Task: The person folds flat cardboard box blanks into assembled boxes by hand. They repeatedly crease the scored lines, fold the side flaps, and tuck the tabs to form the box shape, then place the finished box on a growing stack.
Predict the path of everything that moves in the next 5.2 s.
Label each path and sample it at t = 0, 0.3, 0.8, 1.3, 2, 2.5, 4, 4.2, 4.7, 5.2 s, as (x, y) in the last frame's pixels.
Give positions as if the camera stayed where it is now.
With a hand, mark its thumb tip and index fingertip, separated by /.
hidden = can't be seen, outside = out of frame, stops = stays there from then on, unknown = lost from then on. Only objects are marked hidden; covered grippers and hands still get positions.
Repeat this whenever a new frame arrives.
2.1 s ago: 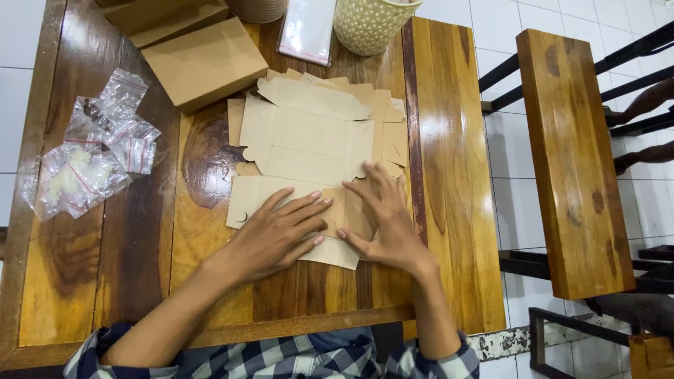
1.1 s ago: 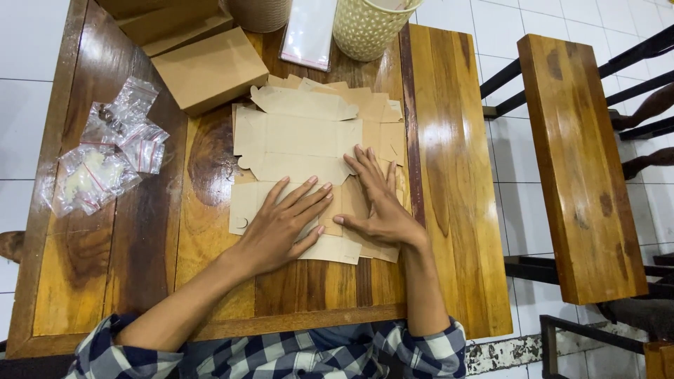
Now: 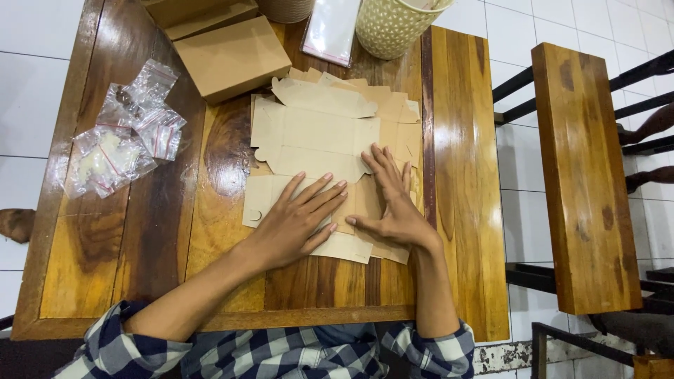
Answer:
right hand: (344, 224)/(359, 155) (345, 239)/(356, 156) (345, 208)/(359, 155) (349, 189)/(361, 153) (344, 231)/(357, 156) (344, 225)/(358, 156) (345, 223)/(361, 156) (343, 231)/(360, 157) (344, 231)/(359, 157) (347, 201)/(361, 154)

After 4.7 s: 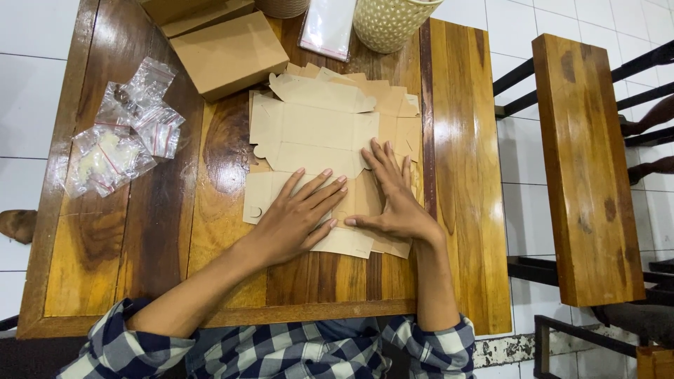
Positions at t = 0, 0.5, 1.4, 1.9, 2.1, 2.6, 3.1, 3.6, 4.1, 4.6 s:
left hand: (334, 223)/(347, 194) (334, 222)/(347, 193) (335, 223)/(347, 193) (333, 223)/(346, 193) (333, 222)/(346, 192) (333, 222)/(346, 195) (286, 174)/(293, 157) (252, 175)/(252, 176) (262, 179)/(278, 173) (272, 179)/(280, 171)
right hand: (344, 227)/(359, 151) (347, 196)/(361, 149) (350, 195)/(360, 150) (349, 214)/(359, 150) (349, 222)/(358, 151) (349, 221)/(358, 151) (350, 189)/(356, 152) (318, 181)/(284, 154) (311, 176)/(283, 160) (293, 181)/(283, 156)

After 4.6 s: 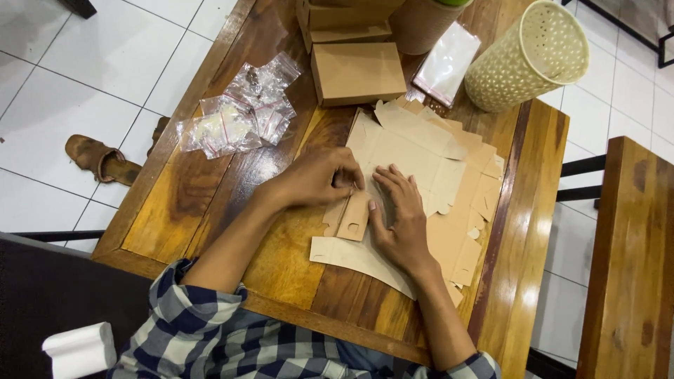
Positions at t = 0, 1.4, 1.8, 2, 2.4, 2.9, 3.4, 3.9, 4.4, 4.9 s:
left hand: (350, 193)/(359, 188) (340, 230)/(353, 191) (346, 212)/(353, 191) (348, 203)/(350, 187) (343, 222)/(356, 184) (336, 236)/(359, 180) (340, 230)/(357, 181) (348, 203)/(352, 180) (346, 211)/(354, 180) (335, 237)/(354, 184)
right hand: (371, 202)/(370, 175) (369, 203)/(370, 177) (369, 203)/(371, 177) (369, 203)/(371, 177) (369, 203)/(372, 178) (370, 203)/(372, 178) (349, 239)/(364, 203) stops

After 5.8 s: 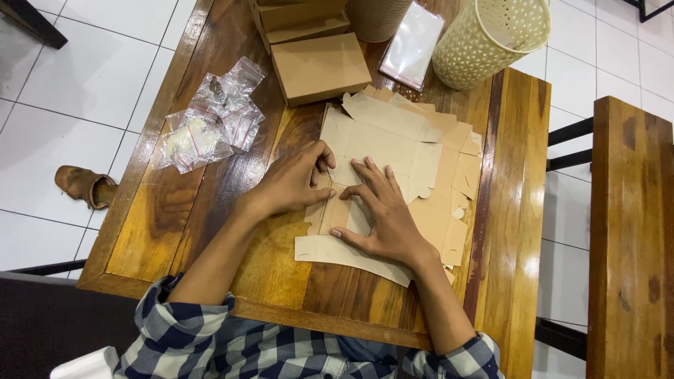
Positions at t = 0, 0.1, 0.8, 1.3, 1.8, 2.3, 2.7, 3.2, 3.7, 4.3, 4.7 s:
left hand: (327, 197)/(326, 171) (328, 194)/(325, 169) (321, 216)/(331, 175) (317, 233)/(334, 175) (322, 213)/(332, 174) (326, 200)/(331, 170) (327, 191)/(330, 170) (325, 204)/(330, 174) (324, 221)/(332, 172) (327, 209)/(329, 177) (329, 196)/(329, 174)
right hand: (329, 234)/(342, 198) (331, 234)/(342, 198) (331, 234)/(342, 199) (330, 233)/(341, 198) (331, 234)/(342, 199) (331, 234)/(342, 199) (329, 233)/(341, 199) (330, 233)/(342, 198) (331, 234)/(342, 199) (330, 233)/(341, 199) (359, 220)/(359, 203)

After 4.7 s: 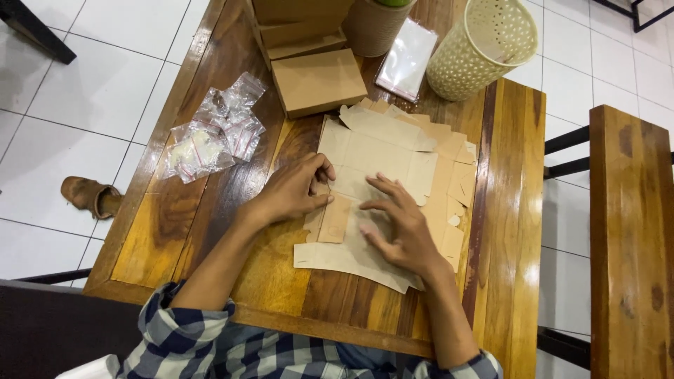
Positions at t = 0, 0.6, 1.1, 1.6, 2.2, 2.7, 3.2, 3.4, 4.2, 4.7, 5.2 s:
flat die-cut cardboard box blank: (371, 195) (369, 199) (374, 257) (352, 276) (338, 250) stops
left hand: (328, 203)/(328, 182) (316, 217)/(331, 202) (307, 274)/(318, 268) (299, 260)/(305, 222) (304, 193)/(297, 164) (384, 201)/(371, 192) (365, 228)/(375, 198) (370, 233)/(376, 208) (374, 235)/(378, 202) stops
right hand: (357, 226)/(356, 209) (416, 240)/(407, 238) (460, 276)/(463, 271) (427, 255)/(426, 226) (405, 228)/(405, 216) (422, 209)/(404, 201) (379, 223)/(387, 187) (377, 237)/(391, 171) (391, 194)/(396, 166) (389, 202)/(395, 168) (378, 236)/(394, 168)

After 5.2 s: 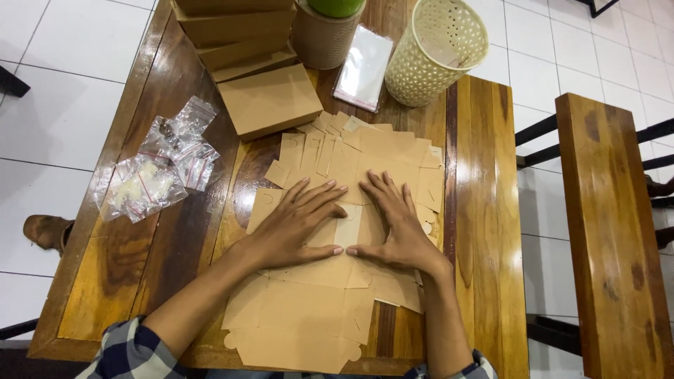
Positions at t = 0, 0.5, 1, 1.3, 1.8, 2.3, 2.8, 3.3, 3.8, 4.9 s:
left hand: (344, 254)/(346, 218) (343, 254)/(347, 215) (343, 254)/(345, 214) (344, 254)/(346, 215) (342, 254)/(347, 214) (342, 254)/(346, 216) (343, 254)/(347, 215) (343, 254)/(346, 215) (342, 254)/(347, 214) (264, 217)/(262, 191)
right hand: (347, 256)/(357, 183) (347, 259)/(357, 183) (351, 222)/(359, 183) (358, 208)/(359, 184) (352, 221)/(359, 186) (346, 257)/(357, 185) (347, 234)/(358, 183) (352, 219)/(359, 186) (357, 209)/(359, 185) (359, 228)/(349, 190)

